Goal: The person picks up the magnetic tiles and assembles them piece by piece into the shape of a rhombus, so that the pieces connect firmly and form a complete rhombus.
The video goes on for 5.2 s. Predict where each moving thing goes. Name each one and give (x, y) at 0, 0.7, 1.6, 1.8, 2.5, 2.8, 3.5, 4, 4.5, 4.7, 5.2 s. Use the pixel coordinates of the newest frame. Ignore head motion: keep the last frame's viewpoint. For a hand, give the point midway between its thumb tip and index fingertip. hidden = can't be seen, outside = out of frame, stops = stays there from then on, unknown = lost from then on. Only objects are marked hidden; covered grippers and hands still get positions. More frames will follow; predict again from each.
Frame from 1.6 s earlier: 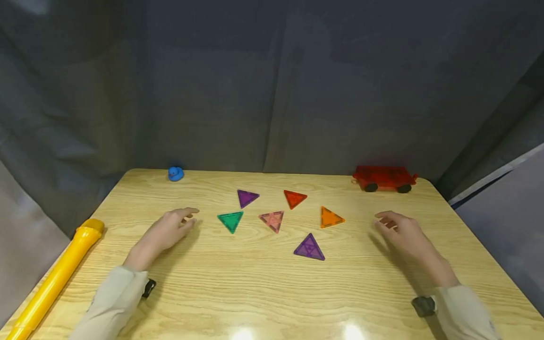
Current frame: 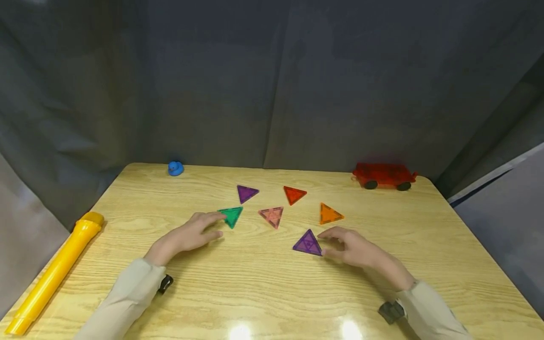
green triangular magnetic tile: (231, 215) (231, 216) (235, 225) (235, 225) (238, 232) (239, 233) (239, 232) (240, 234) (251, 244) (258, 250) (263, 253)
purple triangular magnetic tile: (308, 244) (307, 244) (306, 249) (306, 250) (306, 256) (306, 256) (305, 256) (306, 255) (303, 254) (298, 253) (288, 255)
left hand: (234, 222) (235, 225) (237, 235) (240, 238) (243, 245) (248, 229) (249, 231) (249, 233) (264, 240) (272, 246) (277, 249)
right hand: (326, 242) (323, 249) (322, 252) (321, 254) (321, 258) (317, 250) (315, 250) (315, 252) (311, 246) (307, 244) (298, 245)

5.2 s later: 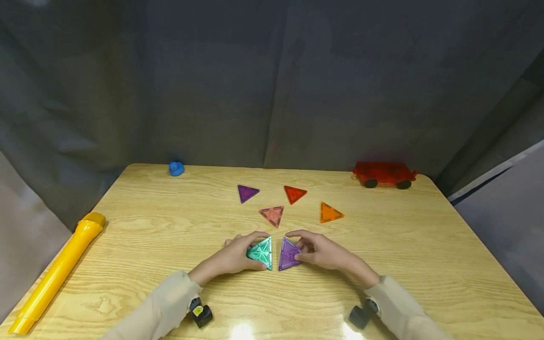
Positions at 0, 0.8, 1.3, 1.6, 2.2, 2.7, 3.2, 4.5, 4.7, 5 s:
purple triangular magnetic tile: (288, 254) (283, 255) (283, 256) (282, 255) (274, 259) (272, 260) stops
right hand: (298, 244) (290, 250) (290, 251) (290, 252) (286, 255) (283, 257) (281, 258) (279, 236) (280, 237) (283, 242)

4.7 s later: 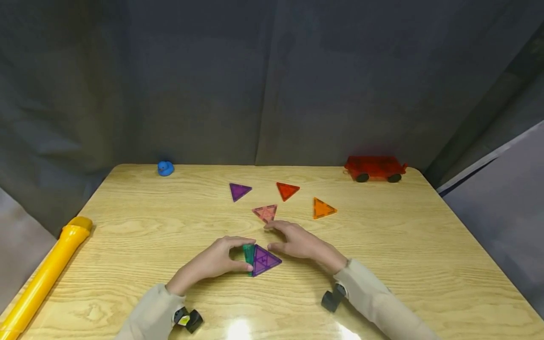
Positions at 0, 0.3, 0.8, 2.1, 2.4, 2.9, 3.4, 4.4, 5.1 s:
pink triangular magnetic tile: (266, 212) (268, 218) (272, 224) (273, 225) (274, 225) (274, 226) (275, 229) (272, 241) (272, 240)
right hand: (274, 234) (277, 239) (283, 244) (284, 223) (286, 222) (288, 223) (289, 223) (286, 231) (280, 233)

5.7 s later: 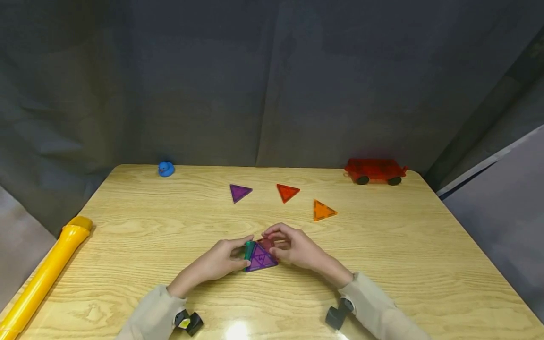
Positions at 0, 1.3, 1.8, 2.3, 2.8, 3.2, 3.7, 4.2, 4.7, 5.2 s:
right hand: (275, 241) (270, 248) (272, 250) (273, 247) (275, 245) (275, 245) (275, 245) (273, 244) (275, 241) (288, 234)

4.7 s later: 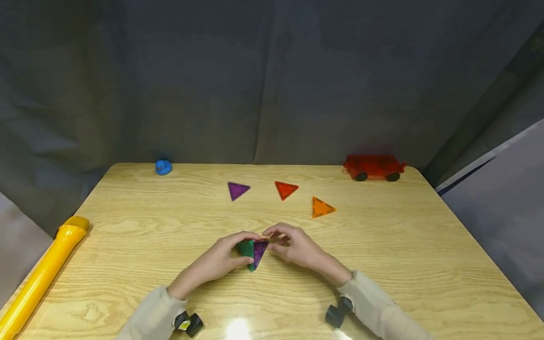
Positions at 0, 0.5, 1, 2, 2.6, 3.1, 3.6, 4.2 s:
green triangular magnetic tile: (247, 250) (245, 249) (234, 247) (229, 246) stops
purple triangular magnetic tile: (259, 251) (256, 250) (246, 247) (241, 246) stops
pink triangular magnetic tile: (262, 239) (257, 239) (247, 235) (242, 233) stops
orange triangular magnetic tile: (320, 207) (320, 207) (320, 207) (319, 207) (308, 217) (297, 224) (286, 232) (278, 236)
left hand: (266, 247) (264, 245) (253, 242) (248, 240) stops
right hand: (274, 239) (286, 232) (308, 224) (329, 214) (320, 221) (310, 228) (299, 235) (291, 239)

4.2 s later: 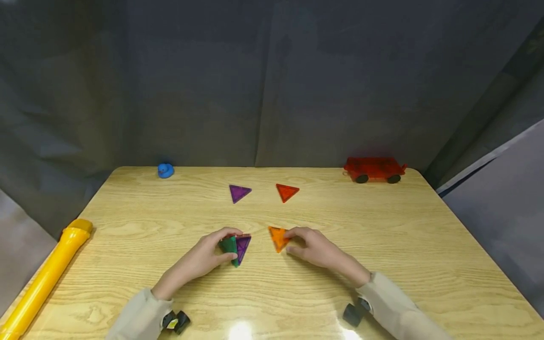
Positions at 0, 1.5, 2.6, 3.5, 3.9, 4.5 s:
orange triangular magnetic tile: (279, 237) (280, 236) (276, 245) (272, 250) stops
left hand: (249, 242) (296, 265) (288, 273) (283, 274) stops
right hand: (292, 241) (283, 216) (269, 207) (255, 200) (253, 201) (259, 204)

